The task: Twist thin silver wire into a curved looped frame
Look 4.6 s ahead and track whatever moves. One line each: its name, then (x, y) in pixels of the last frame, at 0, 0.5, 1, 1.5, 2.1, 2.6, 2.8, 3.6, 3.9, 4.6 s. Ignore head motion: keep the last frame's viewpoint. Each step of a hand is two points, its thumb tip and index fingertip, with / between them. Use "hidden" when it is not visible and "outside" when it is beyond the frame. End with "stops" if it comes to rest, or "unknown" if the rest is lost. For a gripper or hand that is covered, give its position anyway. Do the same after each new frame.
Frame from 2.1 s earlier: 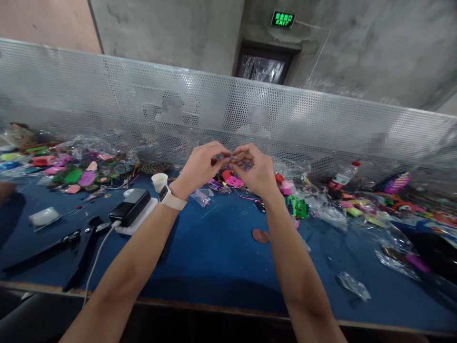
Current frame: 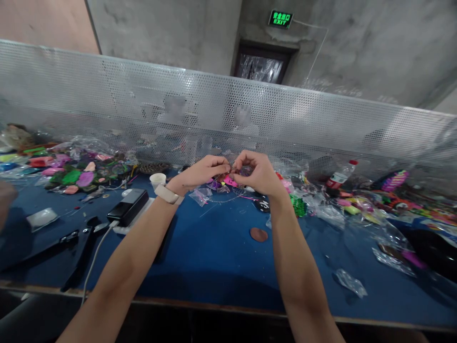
thin silver wire looped frame: (227, 186) (227, 186) (227, 185) (230, 178) hidden hidden hidden (223, 166) (226, 162) (228, 162)
left hand: (232, 168)/(227, 177) (234, 170)/(228, 176) (235, 170)/(227, 179) (227, 169)/(226, 171) (225, 168)/(225, 173) (222, 171)/(223, 177) (224, 170)/(224, 175) (222, 167)/(221, 171) (226, 162)/(223, 166) (231, 163)/(225, 168)
right hand: (231, 176)/(239, 171) (232, 175)/(241, 172) (234, 176)/(240, 175) (232, 172)/(238, 168) (234, 176)/(233, 170) (232, 174)/(232, 173) (230, 171)/(229, 172) (227, 164)/(232, 157) (230, 162)/(236, 152) (232, 165)/(232, 146)

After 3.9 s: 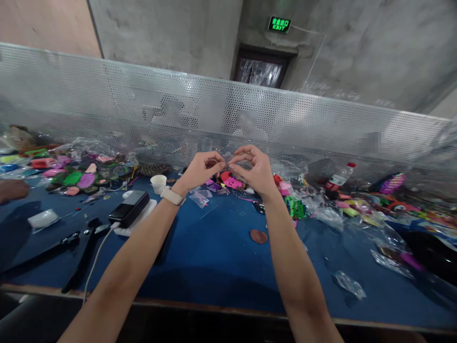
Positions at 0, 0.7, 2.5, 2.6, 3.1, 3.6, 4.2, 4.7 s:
thin silver wire looped frame: (226, 165) (228, 165) (225, 226) (225, 226) (225, 226) (228, 227) (224, 207) (223, 206)
right hand: (230, 165)/(236, 155) (231, 167)/(232, 149) (225, 208)/(221, 204) (224, 207)/(224, 205) (213, 199)/(212, 201) (234, 201)/(232, 200) (237, 202)/(232, 201) (231, 207)/(226, 206)

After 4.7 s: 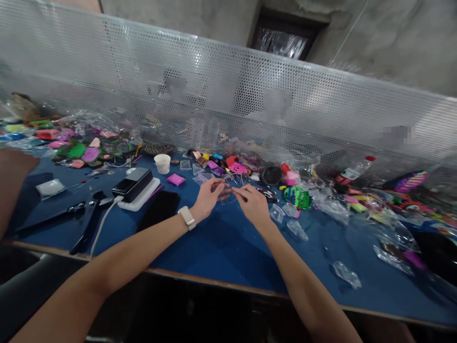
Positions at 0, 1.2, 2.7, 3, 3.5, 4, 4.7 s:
thin silver wire looped frame: (227, 190) (231, 180) hidden (236, 180) (230, 180) (231, 186) (231, 193)
left hand: (225, 183)/(225, 182) (224, 176)/(223, 174) (241, 201)/(237, 199) unknown
right hand: (236, 191)/(230, 190) (232, 189)/(234, 191) (248, 182)/(250, 180) (246, 182)/(247, 181) (243, 183)/(244, 182) (244, 182)/(245, 181) (237, 189)/(238, 186)

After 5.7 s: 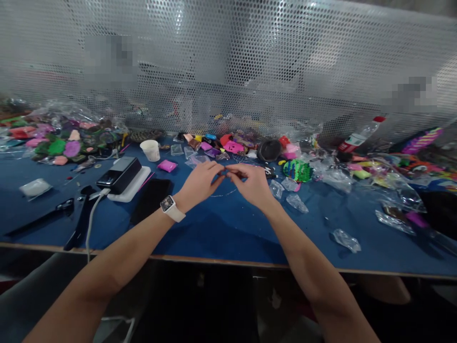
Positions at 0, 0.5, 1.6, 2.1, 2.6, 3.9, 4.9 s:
thin silver wire looped frame: (223, 183) (221, 187) (215, 190) (216, 190) (218, 185) stops
left hand: (222, 175)/(225, 172) (223, 179)/(222, 177) (223, 178)/(221, 182) (224, 177)/(221, 182) (223, 175)/(222, 178) (225, 178)/(224, 182) (221, 182)/(222, 185)
right hand: (229, 173)/(223, 169) (226, 174)/(223, 173) (228, 176)/(218, 173) (227, 174)/(217, 172) (226, 172)/(218, 171) (227, 175)/(229, 179) (226, 177)/(226, 182)

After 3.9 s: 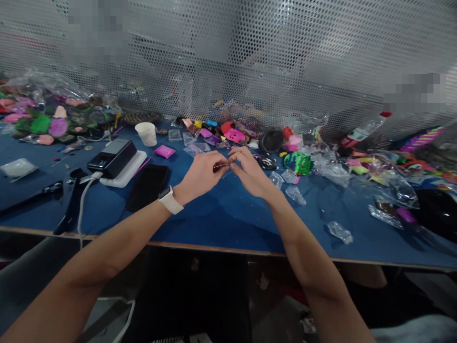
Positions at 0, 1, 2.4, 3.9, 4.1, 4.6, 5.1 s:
thin silver wire looped frame: (224, 172) (222, 174) (217, 178) (220, 184) (219, 185) stops

